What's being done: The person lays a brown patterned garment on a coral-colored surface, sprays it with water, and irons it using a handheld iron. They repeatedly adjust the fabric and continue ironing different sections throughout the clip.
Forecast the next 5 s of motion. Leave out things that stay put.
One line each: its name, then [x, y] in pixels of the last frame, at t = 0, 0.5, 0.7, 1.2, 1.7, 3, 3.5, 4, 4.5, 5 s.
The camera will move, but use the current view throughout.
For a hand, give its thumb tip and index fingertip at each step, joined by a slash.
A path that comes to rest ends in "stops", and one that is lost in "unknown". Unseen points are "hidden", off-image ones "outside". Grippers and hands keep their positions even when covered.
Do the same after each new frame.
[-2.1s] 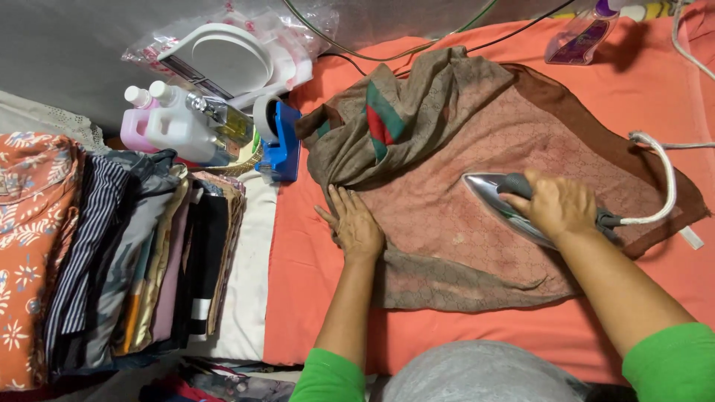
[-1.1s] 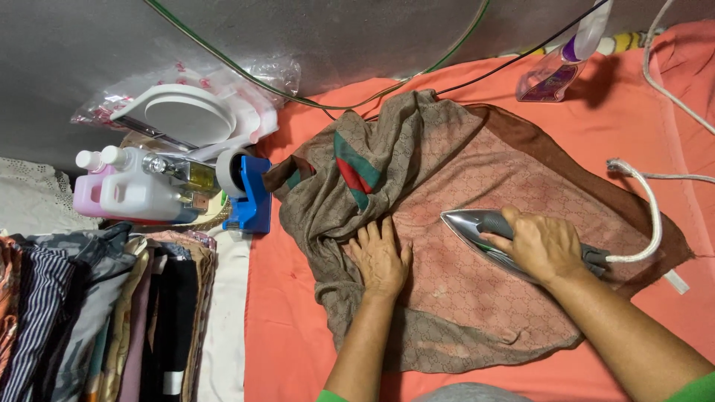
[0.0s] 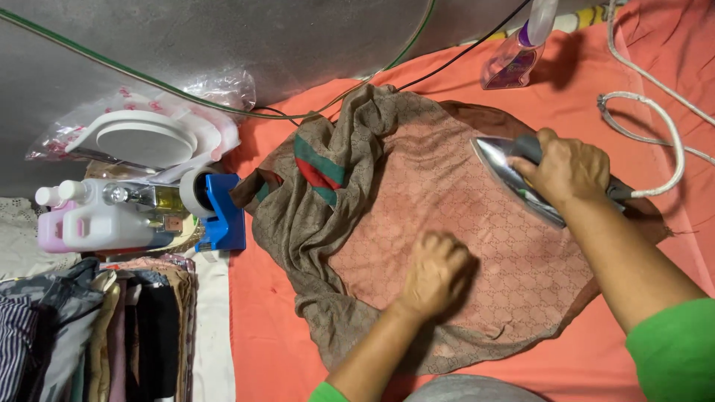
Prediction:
gray corded iron: [541, 179] [627, 243] [626, 292] [608, 319] [575, 322] [474, 350] [454, 331] [552, 296] [664, 275] [660, 304]
brown patterned scarf with green and red stripe: [425, 229] [438, 238] [440, 236] [454, 241] [449, 249] [429, 245] [428, 231] [434, 250] [445, 247] [452, 260]
left hand: [473, 266]/[468, 256] [503, 363]/[509, 347] [503, 368]/[500, 352] [481, 362]/[478, 352] [464, 384]/[462, 380] [357, 371]/[319, 357] [359, 369]/[342, 364] [363, 371]/[325, 373] [483, 366]/[484, 362] [494, 372]/[493, 361]
right hand: [509, 163]/[545, 147] [594, 228]/[638, 209] [594, 299]/[611, 273] [574, 332]/[581, 301] [548, 345]/[559, 317] [463, 386]/[453, 360] [439, 350]/[432, 325] [515, 300]/[530, 268] [632, 275]/[666, 255] [627, 312]/[648, 282]

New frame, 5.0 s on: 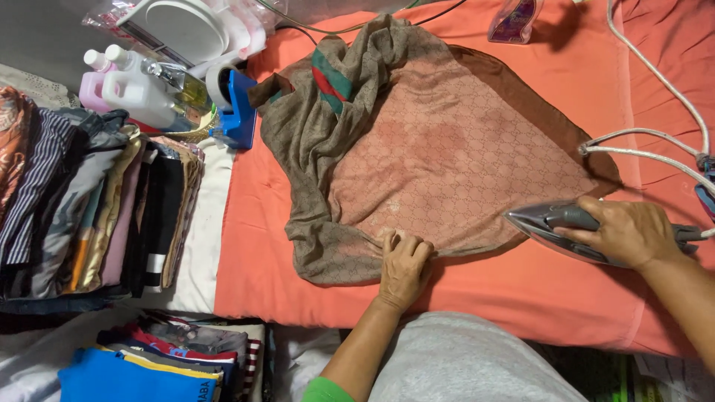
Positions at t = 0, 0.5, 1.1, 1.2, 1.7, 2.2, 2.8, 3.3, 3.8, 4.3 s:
gray corded iron: [590, 231] [584, 226] [583, 226] [583, 226] [562, 249] [510, 251] [453, 249] [411, 255] [397, 235] [408, 203]
brown patterned scarf with green and red stripe: [416, 156] [416, 153] [418, 157] [418, 156] [417, 155] [416, 155] [414, 151] [408, 149] [413, 150] [399, 146]
left hand: [432, 261]/[432, 248] [421, 243]/[430, 236] [439, 271]/[446, 251] [439, 282]/[445, 264] [445, 307]/[439, 298] [415, 281]/[409, 279] [352, 296]/[358, 291] [306, 249]/[296, 245] [294, 228]/[270, 226] [309, 180]/[308, 159]
right hand: [560, 235]/[586, 215] [556, 226]/[585, 208] [555, 228]/[586, 211] [555, 227]/[585, 210] [536, 277]/[534, 243] [489, 277]/[490, 250] [433, 276]/[431, 250] [399, 286]/[396, 264] [381, 263]/[380, 237] [388, 219]/[396, 199]

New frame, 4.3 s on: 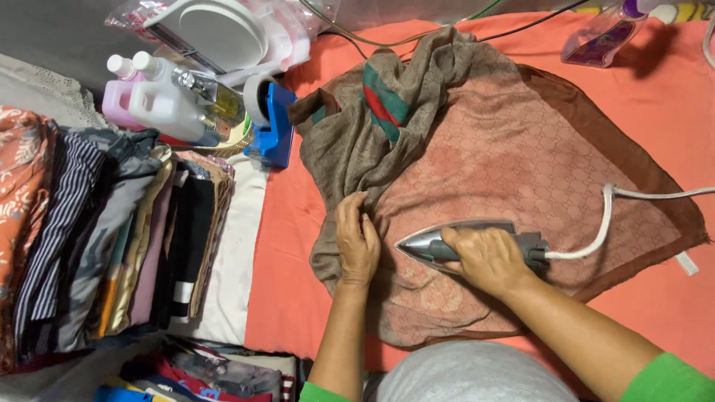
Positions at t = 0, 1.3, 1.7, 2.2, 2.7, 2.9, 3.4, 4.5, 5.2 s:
gray corded iron: [469, 248] [701, 164] [713, 171] stops
brown patterned scarf with green and red stripe: [467, 188] [472, 194] [468, 197] [471, 158] [472, 155] [484, 152] [503, 158] [471, 146] [513, 154]
left hand: [362, 216]/[363, 193] [439, 200]/[432, 180] [446, 180]/[440, 177] [491, 183]/[489, 168] [464, 288]/[470, 277] [515, 284]/[507, 276] [408, 202]/[403, 206] [418, 270]/[408, 257] [433, 260]/[442, 239]
right hand: [445, 262]/[455, 241] [692, 149]/outside [571, 174]/[578, 166] [618, 158]/[603, 142] [660, 173]/[648, 159] [532, 290]/[519, 247] [619, 299]/[612, 285] [618, 144]/[635, 124] [633, 237]/[617, 209]

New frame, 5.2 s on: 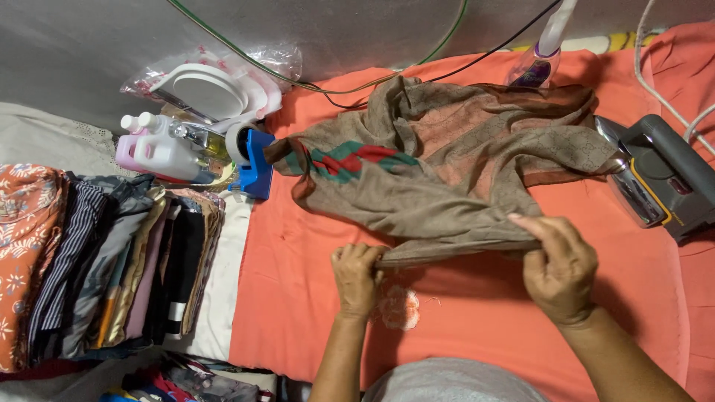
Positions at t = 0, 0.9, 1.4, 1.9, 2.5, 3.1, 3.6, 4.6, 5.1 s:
gray corded iron: [654, 174] [654, 174] [654, 174] [654, 174] [654, 174] [650, 198] [625, 273] [525, 240] [523, 220]
brown patterned scarf with green and red stripe: [436, 173] [435, 201] [427, 195] [443, 211] [435, 215] [428, 211] [430, 209] stops
left hand: [383, 272]/[388, 252] [369, 249]/[370, 236] [438, 306]/[439, 286] [455, 330]/[446, 322] [417, 225]/[397, 197] [461, 342]/[485, 303] [471, 307]/[464, 253] [399, 235]/[383, 213] [480, 358]/[478, 334]
right hand: [541, 240]/[519, 215] [548, 212]/[548, 188] [544, 196]/[546, 189] [626, 251]/[624, 246] [521, 187]/[526, 154] [635, 170]/[658, 156] [609, 251]/[652, 252] [488, 251]/[499, 234] [483, 223]/[502, 203]

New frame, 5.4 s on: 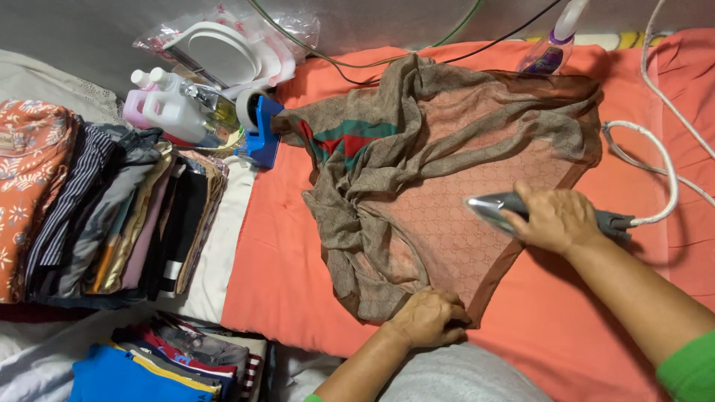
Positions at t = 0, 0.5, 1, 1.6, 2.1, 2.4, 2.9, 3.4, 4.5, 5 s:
gray corded iron: [541, 219] [490, 240] [481, 242] [466, 261] [435, 229] [438, 208] [441, 207] [482, 161] [511, 165] [497, 186]
brown patterned scarf with green and red stripe: [436, 181] [431, 186] [422, 189] [412, 193] [418, 191] [416, 187] [421, 184] [413, 177] [430, 167] [431, 158]
left hand: [464, 339]/[465, 326] [359, 280]/[359, 249] [406, 317]/[409, 312] [412, 340]/[413, 335] [331, 241]/[310, 201] [333, 230]/[299, 196] [377, 136]/[356, 106] [326, 92]/[311, 56] [416, 80]/[426, 49] [445, 135]/[445, 106]
right hand: [506, 213]/[523, 197] [457, 236]/[479, 223] [453, 226]/[477, 216] [438, 249]/[461, 243] [403, 225]/[422, 212] [399, 204]/[422, 196] [406, 208]/[421, 199] [450, 153]/[476, 147] [478, 162]/[503, 152] [464, 187]/[483, 178]

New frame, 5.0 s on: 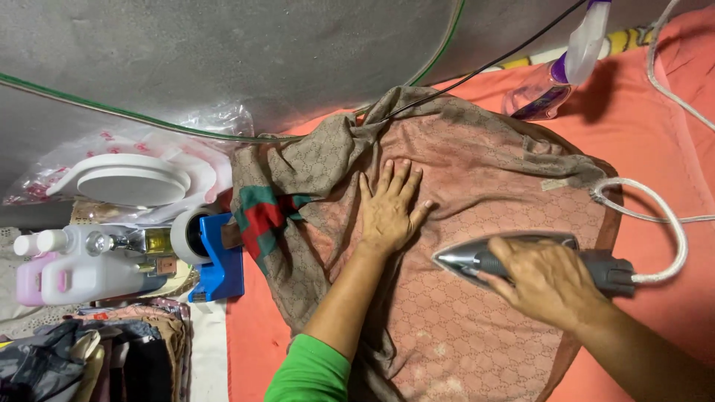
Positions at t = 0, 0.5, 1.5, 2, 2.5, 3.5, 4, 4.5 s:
gray corded iron: [527, 266] [520, 193] [518, 269] [541, 305] [534, 373] [466, 396] [480, 353] [461, 363]
brown patterned scarf with green and red stripe: [425, 234] [415, 241] [419, 265] [422, 277] [431, 290] [428, 285] [428, 267] [425, 265]
left hand: [432, 202]/[418, 166] [376, 202]/[385, 182] outside outside outside/[378, 398] [365, 388]/[350, 359] [346, 363]/[317, 329] [340, 309]/[324, 281]
right hand: [484, 272]/[501, 252] [481, 184]/[507, 165] [475, 262]/[498, 247] [494, 303]/[521, 282] [491, 387]/[505, 361] outside/[429, 393] [441, 362]/[450, 341] [432, 384]/[427, 354]

